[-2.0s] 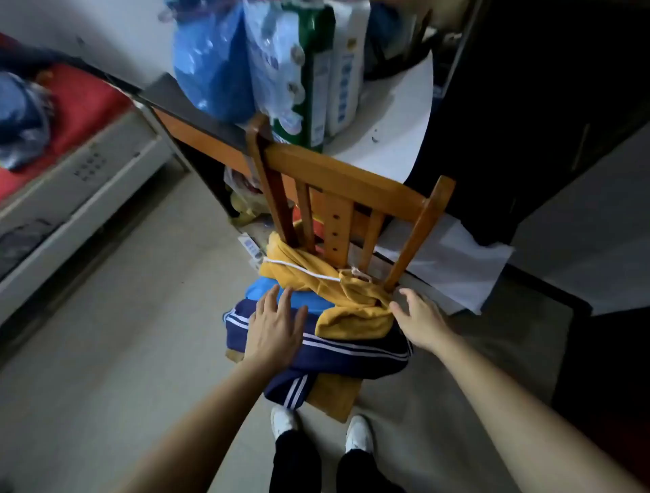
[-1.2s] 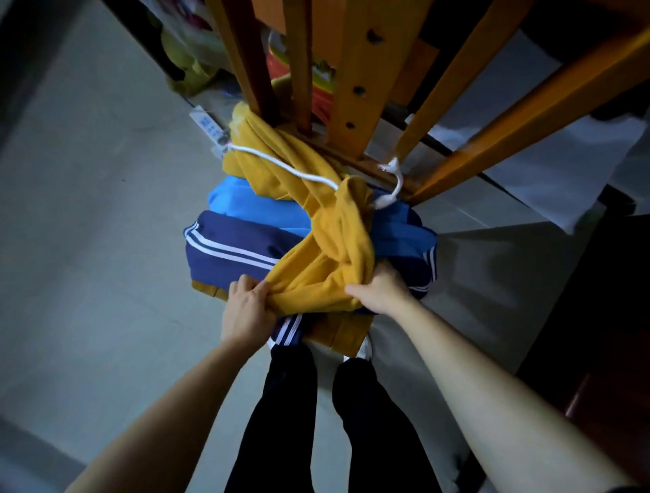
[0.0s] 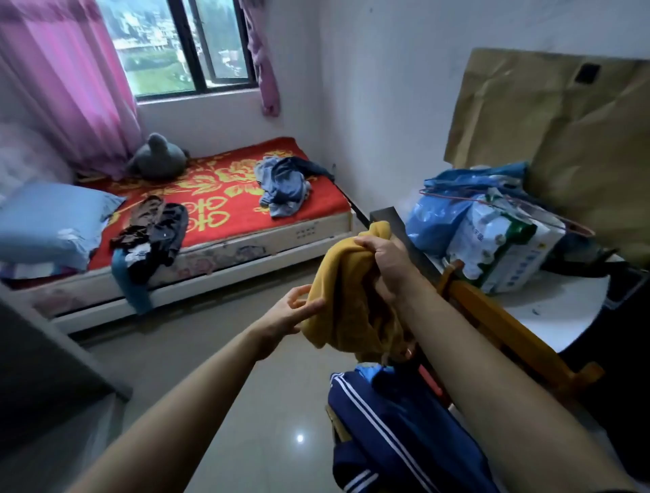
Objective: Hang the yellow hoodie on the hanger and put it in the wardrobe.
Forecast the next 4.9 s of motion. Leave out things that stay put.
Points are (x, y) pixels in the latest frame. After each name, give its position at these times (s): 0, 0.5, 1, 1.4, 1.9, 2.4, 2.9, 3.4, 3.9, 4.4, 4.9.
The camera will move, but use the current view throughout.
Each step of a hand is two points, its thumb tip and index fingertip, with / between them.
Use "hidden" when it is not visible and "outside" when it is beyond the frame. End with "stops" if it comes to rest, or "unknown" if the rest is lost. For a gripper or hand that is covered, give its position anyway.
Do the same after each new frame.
yellow hoodie: (350, 295) (152, 285) outside outside outside outside outside outside outside outside outside
left hand: (328, 302)/(319, 290) (66, 263)/(92, 267) outside outside outside outside outside outside outside outside outside
right hand: (356, 241)/(360, 236) (104, 179)/(88, 183) outside/(3, 213) outside outside outside outside outside outside outside outside

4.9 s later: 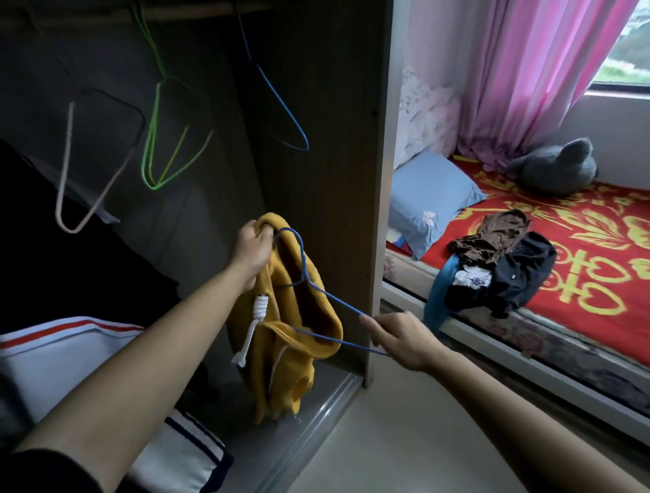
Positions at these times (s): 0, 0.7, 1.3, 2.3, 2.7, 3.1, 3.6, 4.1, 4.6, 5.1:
yellow hoodie: (282, 325) (281, 339) (273, 316) (304, 315) (305, 303) (328, 340) (306, 335) (320, 287) (328, 326) (290, 307)
blue wire hanger: (310, 300) (318, 272) (305, 245) (268, 230) (280, 244) (290, 244) (320, 234) (339, 224) (304, 209) (289, 188)
left hand: (269, 226)/(275, 234) (268, 219)/(264, 216) (310, 211)/(293, 208) (259, 213)/(249, 200) (279, 227)/(269, 209) (295, 227)/(280, 220) (326, 236)/(310, 214) (268, 200)/(253, 201) (284, 224)/(290, 235) (257, 194)/(262, 221)
right hand: (361, 315)/(377, 341) (339, 275)/(338, 290) (347, 265)/(352, 254) (391, 244)/(394, 260) (396, 228)/(395, 242) (334, 246)/(347, 243) (347, 244)/(352, 252) (366, 232)/(371, 241) (341, 216)/(345, 221) (322, 200)/(320, 197)

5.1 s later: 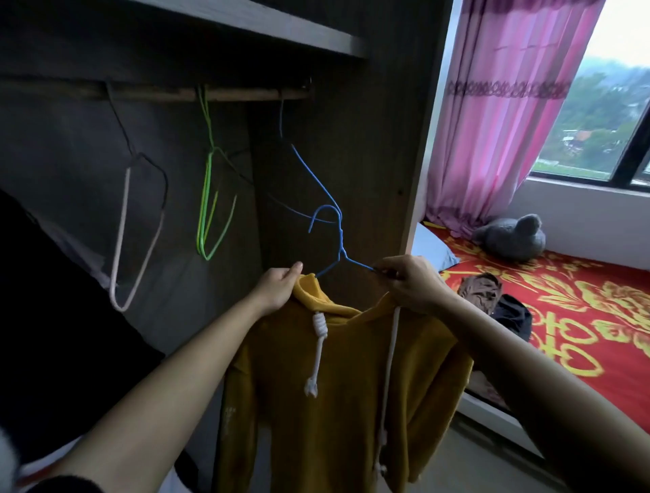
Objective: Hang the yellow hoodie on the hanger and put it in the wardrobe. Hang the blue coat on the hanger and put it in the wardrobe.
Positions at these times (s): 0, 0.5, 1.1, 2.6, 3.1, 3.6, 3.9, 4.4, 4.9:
yellow hoodie: (340, 386) (334, 286) (292, 212) hidden hidden hidden hidden hidden hidden
blue wire hanger: (343, 259) (320, 179) (267, 137) hidden hidden hidden hidden hidden hidden
left hand: (300, 262)/(301, 289) (275, 163)/(264, 132) (214, 153)/(203, 89) (649, 384)/(630, 326) unknown
right hand: (375, 271)/(369, 267) (333, 197)/(324, 197) (278, 158)/(269, 148) outside unknown

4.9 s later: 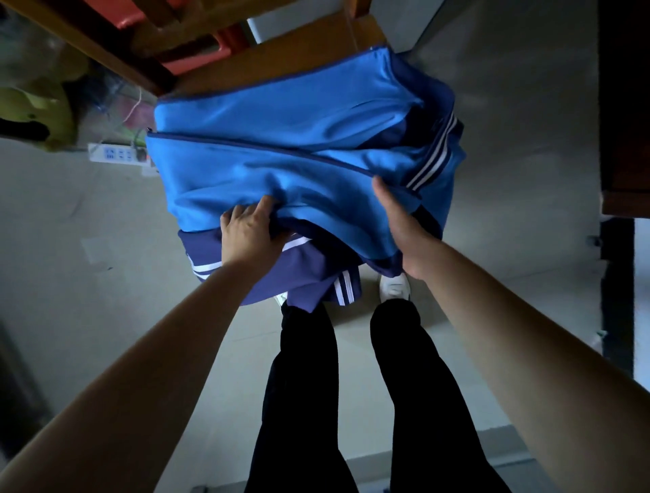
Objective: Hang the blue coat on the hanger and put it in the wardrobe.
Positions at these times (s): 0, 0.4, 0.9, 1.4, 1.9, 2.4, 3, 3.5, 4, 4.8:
blue jacket with striped navy sleeves: (310, 173) (302, 188) (318, 228) hidden hidden hidden outside outside outside outside
left hand: (290, 227)/(272, 205) (277, 262)/(275, 239) unknown
right hand: (370, 181)/(374, 192) (416, 195)/(392, 151) unknown

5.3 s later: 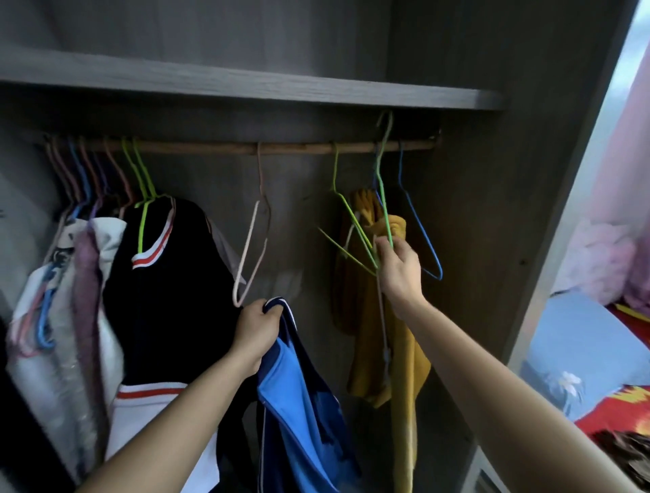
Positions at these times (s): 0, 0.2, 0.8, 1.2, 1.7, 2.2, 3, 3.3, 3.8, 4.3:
blue jacket with striped navy sleeves: (300, 407) (309, 432) outside outside (360, 485) outside outside outside (388, 479) outside
green wire hanger: (384, 208) (413, 246) outside outside (442, 490) (440, 402) (405, 405) (400, 358) (386, 348) (384, 384)
left hand: (277, 305)/(283, 312) (294, 315)/(296, 327) (331, 366)/(321, 354) (318, 369)/(320, 367) (371, 379)/(374, 356) (364, 346)/(350, 353) (406, 359)/(403, 374) (395, 325)/(395, 336) (385, 310)/(376, 324) (388, 356)/(377, 359)
right hand: (383, 237)/(373, 240) (418, 303)/(406, 317) (466, 432)/(454, 424) (466, 460)/(455, 489) (419, 408)/(403, 431) (475, 385)/(458, 397) (438, 406)/(431, 394) (436, 446)/(441, 428) (466, 424)/(466, 443) (520, 373)/(523, 394)

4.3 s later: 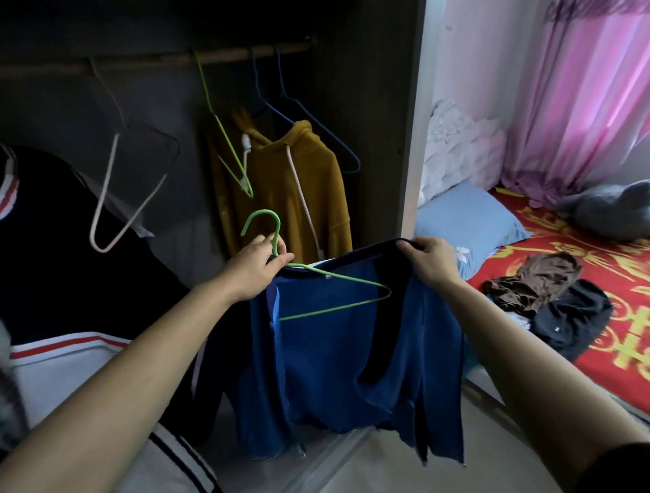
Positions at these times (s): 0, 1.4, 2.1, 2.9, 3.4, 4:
blue jacket with striped navy sleeves: (340, 351) (325, 352) (317, 322) (256, 253) (205, 235) (206, 245)
green wire hanger: (295, 280) (289, 243) (297, 184) (210, 100) (158, 106) (128, 59)
left hand: (291, 254)/(282, 259) (286, 206)/(298, 239) (273, 192)/(278, 201) (187, 144)/(187, 129) (114, 116)/(94, 57) (182, 93)/(169, 71)
right hand: (400, 240)/(405, 257) (331, 244)/(326, 239) (349, 200)/(356, 208) (256, 104)/(278, 117) (196, 123)/(204, 122) (259, 124)/(273, 115)

